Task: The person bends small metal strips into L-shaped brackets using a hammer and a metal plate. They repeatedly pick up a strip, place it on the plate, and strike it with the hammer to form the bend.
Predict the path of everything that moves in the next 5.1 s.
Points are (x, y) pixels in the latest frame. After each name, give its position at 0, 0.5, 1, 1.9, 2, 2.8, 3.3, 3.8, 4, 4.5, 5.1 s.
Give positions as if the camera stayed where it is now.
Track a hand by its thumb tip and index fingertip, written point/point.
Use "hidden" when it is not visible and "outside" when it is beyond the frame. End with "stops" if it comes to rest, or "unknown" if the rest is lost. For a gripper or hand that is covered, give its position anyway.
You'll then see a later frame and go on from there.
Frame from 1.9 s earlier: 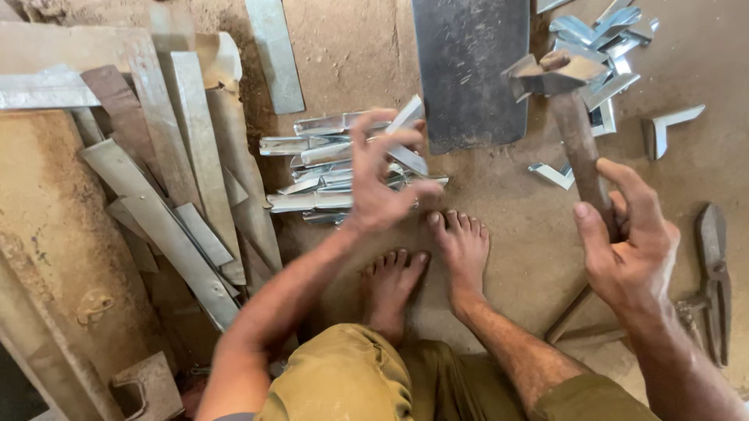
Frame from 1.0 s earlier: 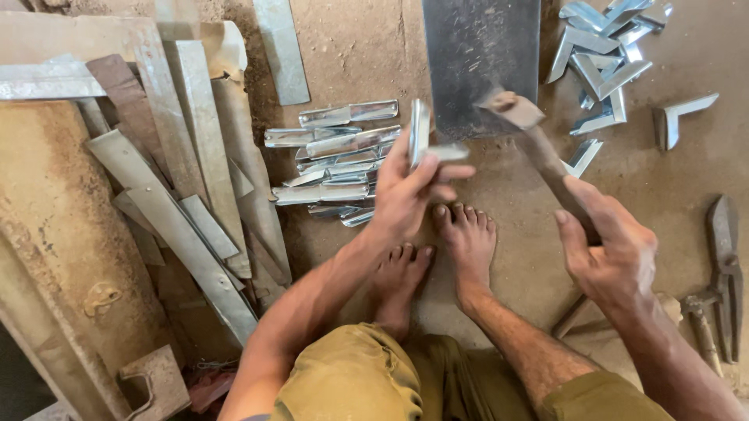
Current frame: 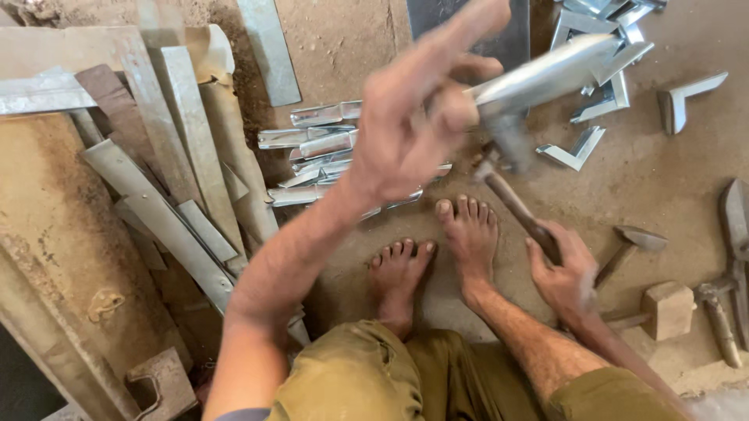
wooden-handled hammer: (515, 205) (518, 197) (527, 195) (527, 195) (527, 195) (527, 195) (534, 225) (468, 190) (465, 178) (463, 160) (596, 149)
shiny metal bracket strip: (334, 112) (377, 109) (447, 176) (454, 189) (459, 192) (454, 190) (440, 128) (434, 119) (431, 118) (431, 122) (465, 26)
left hand: (443, 89)/(442, 35) (380, 103)/(374, 89) (426, 148)/(418, 137) (451, 149)/(461, 158) (463, 159)/(464, 159) (455, 211)/(432, 143) (447, 144)/(412, 41) (440, 145)/(425, 58) (435, 144)/(425, 55) (446, 145)/(426, 57) (475, 76)/outside
right hand: (531, 242)/(541, 224) (498, 216)/(503, 192) (458, 214)/(454, 187) (461, 216)/(473, 203) (462, 218)/(474, 208) (497, 224)/(504, 200) (532, 255)/(552, 230) (509, 215)/(520, 186) (510, 214)/(520, 186) (517, 206)/(524, 175) (584, 208)/(631, 169)

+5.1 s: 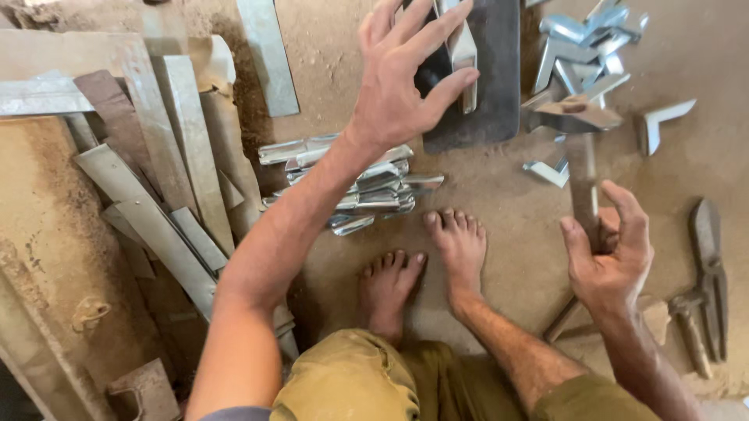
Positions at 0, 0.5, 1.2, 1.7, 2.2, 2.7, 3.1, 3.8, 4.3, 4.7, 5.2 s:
wooden-handled hammer: (582, 170) (586, 179) (574, 160) (518, 109) (540, 163) (571, 199) (521, 172) (529, 107) (553, 142) (473, 185) (535, 177)
shiny metal bracket strip: (462, 53) (462, 164) (459, 95) (459, 102) (455, 103) (464, 95) (464, 100) (464, 97) (413, 147) (427, 132) (406, 163)
left hand: (468, 97)/(460, 4) (479, 195)/(473, 115) (448, 174)/(453, 38) (448, 170)/(458, 23) (437, 169)/(464, 37) (475, 164)/(459, 17) (454, 172)/(466, 23) (454, 169)/(469, 15) (451, 190)/(429, 139) (446, 150)/(425, 83) (425, 180)/(417, 137)
right hand: (567, 223)/(610, 187) (598, 248)/(624, 195) (587, 223)/(610, 185) (543, 174)/(552, 139) (553, 188)/(556, 176) (574, 203)/(593, 199) (528, 199)/(543, 185) (539, 179)/(558, 133) (558, 204)/(579, 163) (511, 229)/(501, 198) (544, 221)/(553, 187)

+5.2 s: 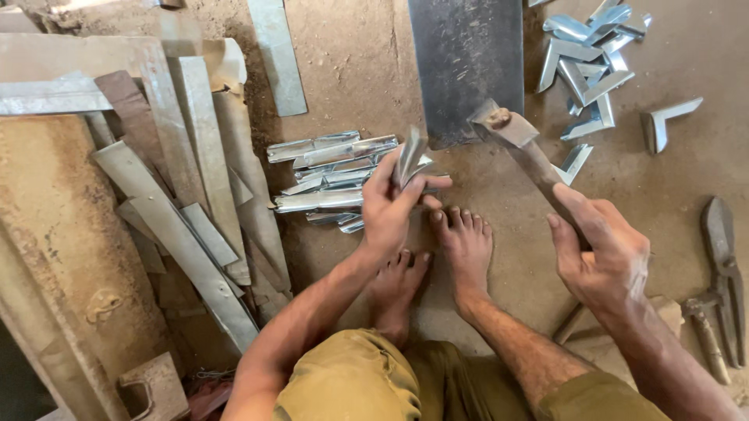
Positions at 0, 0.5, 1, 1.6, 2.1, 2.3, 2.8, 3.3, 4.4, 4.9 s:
wooden-handled hammer: (538, 170) (477, 171) (544, 220) (490, 217) (494, 181) (494, 181) (494, 181) (494, 181) (504, 223) (536, 218)
shiny metal bracket strip: (411, 160) (422, 131) (375, 104) (526, 41) stops
shiny metal bracket strip: hidden hidden hidden hidden (373, 140) (380, 144) (432, 180) (448, 188) (457, 162) (467, 160)
shiny folded metal strip: hidden hidden hidden hidden (296, 106) (326, 107) (333, 93) stops
shiny folded metal strip: hidden hidden hidden hidden (379, 114) (391, 94) (410, 75) stops
left hand: (430, 174)/(421, 132) (459, 159)/(446, 81) (416, 115)/(399, 57) (382, 155)/(375, 136) (384, 149)/(378, 141) (389, 146)/(374, 145) (423, 162)/(402, 134) (459, 167)/(463, 156) (443, 175)/(430, 139) (432, 192)/(419, 165)
right hand: (549, 215)/(557, 180) (517, 221)/(501, 193) (545, 243)/(560, 220) (509, 246)/(510, 231) (465, 222)/(467, 191) (454, 222)/(457, 184) (437, 212)/(467, 153) (454, 216)/(468, 201) (516, 243)/(526, 233) (507, 219)/(532, 187)

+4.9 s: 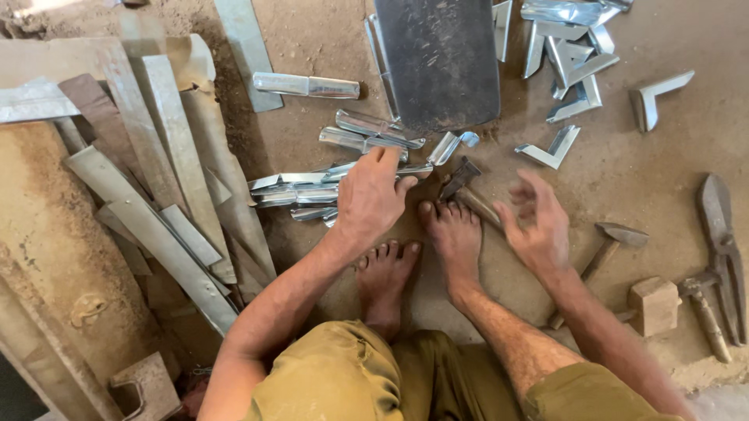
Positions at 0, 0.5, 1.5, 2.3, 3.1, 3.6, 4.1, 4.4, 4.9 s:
wooden-handled hammer: (482, 208) (482, 208) (482, 208) (482, 208) (439, 166) (429, 169) (544, 150) (533, 130) (492, 125)
shiny metal bracket strip: (447, 147) (464, 175) (451, 207) (416, 187) (407, 116) (406, 118) (428, 20) (430, 62) (430, 137)
left hand: (413, 182)/(399, 155) (432, 216)/(420, 151) (435, 229)/(469, 202) (430, 215)/(396, 140) (420, 144)/(396, 58) (417, 142)/(396, 60) (457, 88)/outside (464, 107)/(445, 2) (443, 175)/(441, 100)
right hand: (492, 206)/(516, 172) (476, 193)/(480, 182) (462, 231)/(468, 198) (475, 231)/(491, 198) (483, 212)/(494, 177) (484, 206)/(492, 174) (550, 204)/(587, 168) (566, 209)/(589, 161) (567, 197)/(580, 146)

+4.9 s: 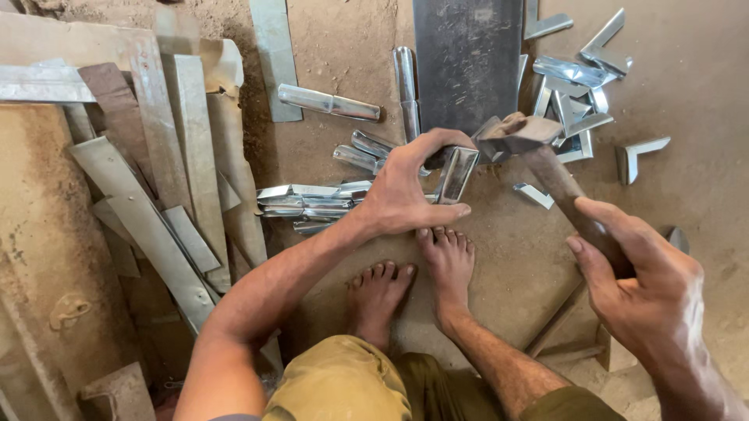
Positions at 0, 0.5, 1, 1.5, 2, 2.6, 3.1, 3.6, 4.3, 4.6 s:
wooden-handled hammer: (559, 185) (568, 173) (512, 137) (532, 190) (563, 199) (559, 181) (551, 164) (541, 132) (566, 172) (521, 198)
shiny metal bracket strip: (456, 174) (461, 126) (458, 128) (454, 127) (457, 134) (468, 120) (460, 128) (464, 126) (410, 136) (429, 171)
left hand: (462, 210)/(466, 140) (448, 193)/(463, 72) (444, 190)/(460, 53) (429, 185)/(466, 61) (475, 156)/(477, 57) (454, 178)/(462, 63) (447, 189)/(469, 60) (447, 187)/(470, 58) (438, 193)/(424, 115) (443, 199)/(443, 172)
right hand: (576, 244)/(594, 200) (571, 226)/(594, 196) (527, 193)/(541, 158) (527, 214)/(545, 201) (550, 217)/(568, 208) (556, 199)/(574, 196) (536, 210)/(561, 184) (537, 198)/(552, 164) (549, 222)/(579, 187) (524, 242)/(540, 209)

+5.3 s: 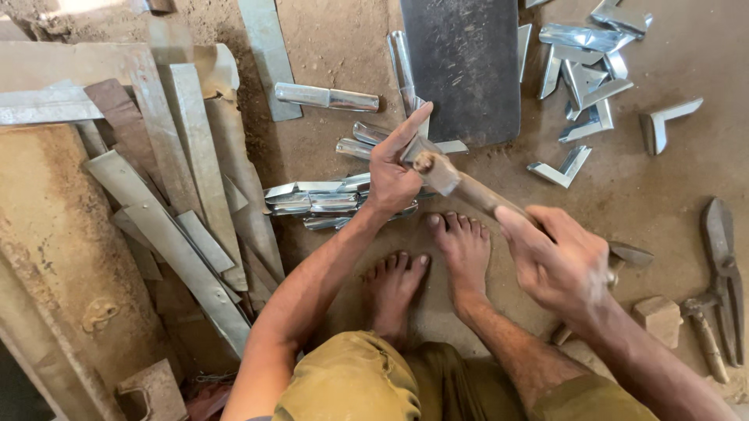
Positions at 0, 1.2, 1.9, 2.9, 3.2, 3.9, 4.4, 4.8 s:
wooden-handled hammer: (480, 199) (483, 174) (552, 214) (562, 197) (555, 161) (536, 188) (520, 124) (515, 126)
shiny metal bracket strip: (429, 140) (417, 135) (386, 142) (471, 91) (467, 90) (468, 87) (455, 104) (454, 107)
left hand: (432, 151)/(433, 89) (454, 156)/(431, 86) (373, 134)/(382, 104) (472, 163)/(443, 23) (460, 164)/(461, 21) (451, 166)/(470, 12) (449, 160)/(465, 9) (453, 161)/(471, 3)
right hand: (510, 228)/(505, 200) (514, 215)/(498, 187) (546, 239)/(565, 219) (560, 239)/(597, 221) (565, 207)/(590, 194) (538, 210)/(561, 194) (551, 196)/(569, 156) (552, 193)/(567, 151)

